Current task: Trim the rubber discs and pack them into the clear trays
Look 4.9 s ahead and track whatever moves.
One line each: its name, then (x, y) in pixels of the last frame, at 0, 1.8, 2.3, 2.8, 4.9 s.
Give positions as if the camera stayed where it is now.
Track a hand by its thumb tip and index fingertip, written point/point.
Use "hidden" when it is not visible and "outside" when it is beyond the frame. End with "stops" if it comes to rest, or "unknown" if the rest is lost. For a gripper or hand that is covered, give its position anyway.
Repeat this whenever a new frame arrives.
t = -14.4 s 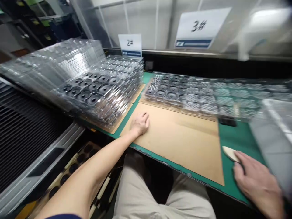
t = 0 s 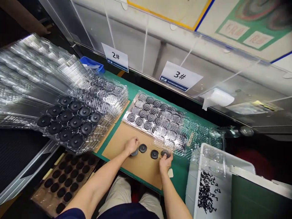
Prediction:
black rubber disc: (134, 151) hidden hidden hidden (132, 140)

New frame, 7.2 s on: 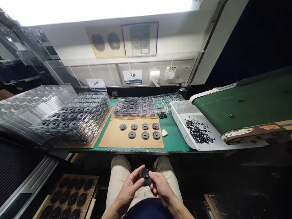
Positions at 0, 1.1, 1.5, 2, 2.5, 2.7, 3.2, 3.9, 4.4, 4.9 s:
cream trimming pad: (164, 133) (152, 136) (131, 159) (130, 161) (131, 161) (132, 154) (132, 159) (124, 157) (125, 157) (127, 154)
black rubber disc: (146, 177) (122, 152) (124, 152) (124, 155) (122, 156) (125, 160) (122, 156) (122, 161) (122, 160) (117, 153)
left hand: (142, 178)/(145, 166) (121, 156)/(122, 145) (124, 156)/(123, 145) (119, 152)/(124, 147) (118, 151)/(124, 149) (119, 153)/(126, 150) (118, 150)/(125, 148) (118, 151)/(126, 150) (119, 151)/(127, 156) (112, 150)/(119, 146)
right hand: (149, 168)/(149, 180) (149, 135)/(151, 135) (132, 154)/(132, 159) (132, 155)/(133, 159) (132, 155)/(134, 160) (131, 152)/(132, 157) (132, 154)/(132, 158) (127, 151)/(125, 154) (127, 152)/(126, 155) (126, 152)/(128, 156)

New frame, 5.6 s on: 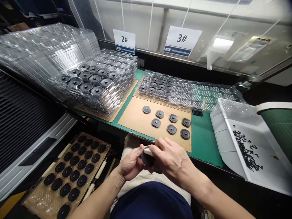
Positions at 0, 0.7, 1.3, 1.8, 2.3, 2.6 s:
cream trimming pad: (148, 150) (135, 155) (146, 146) (148, 152) (148, 157) (151, 153)
black rubber disc: (147, 158) (141, 155) (136, 145) (140, 150) (143, 150) (144, 151)
left hand: (143, 144)/(154, 149) (137, 145)/(147, 147) (134, 153)/(132, 135) (134, 149)/(139, 138) (137, 146)/(143, 140) (138, 147)/(144, 141)
right hand: (155, 154)/(152, 155) (145, 156)/(140, 153) (147, 152)/(151, 159) (152, 156)/(155, 162) (154, 158)/(156, 163) (156, 157)/(159, 163)

